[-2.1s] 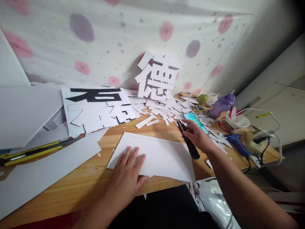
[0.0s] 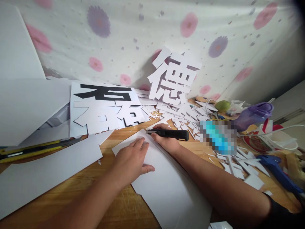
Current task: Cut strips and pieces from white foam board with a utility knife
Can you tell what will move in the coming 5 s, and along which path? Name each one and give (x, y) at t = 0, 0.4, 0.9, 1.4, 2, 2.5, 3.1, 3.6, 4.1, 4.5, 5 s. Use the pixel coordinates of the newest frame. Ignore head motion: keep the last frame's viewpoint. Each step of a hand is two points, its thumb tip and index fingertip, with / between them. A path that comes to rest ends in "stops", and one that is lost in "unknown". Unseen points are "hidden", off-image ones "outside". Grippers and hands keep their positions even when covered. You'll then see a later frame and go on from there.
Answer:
black utility knife: (169, 134) (168, 135) (167, 137) (166, 140) (169, 143) (171, 145) (175, 148) (181, 152) (183, 156) (188, 160) (192, 164)
left hand: (151, 167)/(146, 144) (151, 168)/(147, 144) (152, 168)/(147, 143) (151, 166)/(147, 143) (152, 166)/(147, 144) (152, 166)/(146, 145) (151, 166)/(147, 146) (153, 167)/(149, 144) (153, 167)/(152, 144) stops
right hand: (152, 134)/(154, 129) (151, 136)/(151, 130) (151, 137)/(150, 131) (151, 140)/(149, 134) (154, 142)/(151, 137) (156, 143)/(153, 138) (160, 147)/(156, 142) (164, 150)/(159, 147) (168, 154)/(163, 149) (172, 159)/(166, 153) (176, 164)/(170, 156)

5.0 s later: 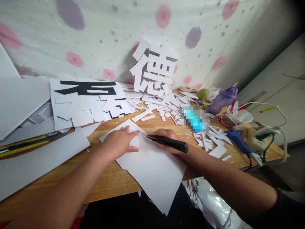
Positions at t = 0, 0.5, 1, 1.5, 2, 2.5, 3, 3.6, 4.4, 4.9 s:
black utility knife: (168, 142) (170, 143) (170, 144) (172, 144) (174, 145) (180, 149) (186, 153) (198, 163) (215, 177) (226, 187)
left hand: (137, 148)/(138, 132) (134, 146)/(136, 131) (133, 146)/(136, 132) (144, 155)/(145, 136) unknown
right hand: (155, 144)/(151, 139) (157, 147)/(152, 139) (157, 146)/(153, 141) (159, 146)/(154, 140) (160, 147)/(156, 142) (165, 150)/(159, 144) (170, 154)/(164, 148) (179, 161)/(172, 154) (193, 172)/(185, 163) (200, 180)/(191, 167)

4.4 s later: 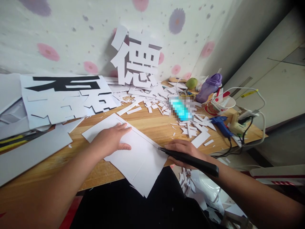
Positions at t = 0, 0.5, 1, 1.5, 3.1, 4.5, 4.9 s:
black utility knife: (190, 160) (200, 168) (211, 166) (180, 171) (192, 134) (178, 148) (170, 164)
scored white foam board sheet: (128, 151) (128, 151) (128, 151) (127, 156) (119, 133) (140, 126) (140, 126)
left hand: (129, 146)/(130, 128) (129, 146)/(130, 128) (126, 138)/(125, 128) (108, 123)/(104, 121) (74, 117)/(74, 123) (135, 179)/(141, 150) (128, 173)/(141, 150)
right hand: (172, 158)/(164, 151) (178, 165)/(170, 154) (182, 156)/(181, 145) (164, 157)/(162, 144) (182, 122)/(193, 107) (154, 143)/(155, 134) (147, 155)/(145, 148)

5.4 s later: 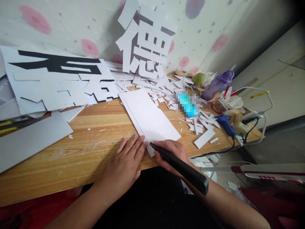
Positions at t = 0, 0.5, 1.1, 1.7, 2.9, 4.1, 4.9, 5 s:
black utility knife: (180, 166) (183, 181) (188, 190) (180, 168) (184, 183) (175, 135) (214, 145) (199, 147)
scored white foam board sheet: (148, 120) (148, 120) (148, 120) (148, 120) (148, 120) (149, 121) (102, 148) (120, 151)
left hand: (134, 167)/(149, 143) (133, 164)/(148, 143) (133, 164)/(147, 142) (138, 165)/(146, 142) (132, 163)/(147, 143) (128, 107)/(122, 104) (127, 117)/(111, 120) (146, 128)/(133, 128)
right hand: (156, 152)/(153, 146) (161, 162)/(156, 154) (165, 168)/(163, 160) (157, 153)/(155, 145) (161, 166)/(159, 158) (166, 124)/(166, 112) (191, 132)/(191, 117) (178, 136)/(179, 122)

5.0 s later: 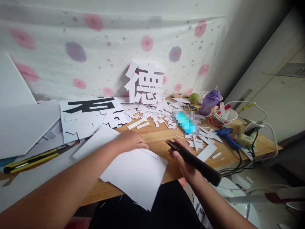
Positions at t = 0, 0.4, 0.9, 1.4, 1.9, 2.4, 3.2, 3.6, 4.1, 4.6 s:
black utility knife: (193, 161) (181, 167) (185, 165) (180, 168) (177, 176) (175, 183) (182, 202) (184, 205) (183, 160) (173, 147)
scored white foam board sheet: (126, 167) (143, 152) (142, 142) (142, 142) (142, 142) (142, 142) (142, 142) (142, 142) (143, 146) (142, 146)
left hand: (148, 147)/(138, 148) (161, 141)/(158, 137) (150, 190)/(156, 156) (155, 173)/(157, 155) (155, 173)/(158, 155) (153, 171)/(159, 155) unknown
right hand: (174, 152)/(174, 139) (166, 156)/(166, 143) (168, 159)/(167, 152) (167, 161)/(167, 157) (165, 166)/(164, 160) (167, 170)/(163, 165) (172, 182)/(167, 174) (172, 184)/(168, 176) (177, 149)/(168, 143) (156, 159)/(152, 154)

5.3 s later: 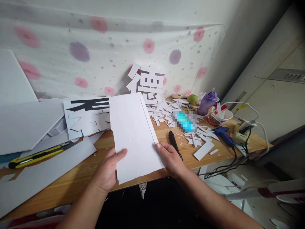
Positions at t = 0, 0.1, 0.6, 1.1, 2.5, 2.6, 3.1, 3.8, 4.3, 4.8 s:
scored white foam board sheet: (134, 137) (133, 135) (132, 136) (136, 142) (140, 148) (140, 148) (135, 149) (137, 147) (139, 148) (136, 144)
left hand: (130, 149)/(128, 146) (128, 150)/(127, 146) (125, 149)/(126, 144) (126, 159)/(127, 152) (126, 164)/(128, 153) (126, 153)/(128, 148) (124, 145)/(128, 142) (127, 142)/(131, 139) (132, 138)/(134, 138) (127, 127)/(128, 127)
right hand: (157, 143)/(158, 154) (156, 144)/(156, 153) (158, 147)/(156, 156) (160, 147)/(158, 156) (165, 130)/(162, 139) (162, 129)/(161, 139) (158, 113)/(157, 125) (156, 94)/(149, 103) (159, 82)/(147, 90) (154, 89)/(147, 92)

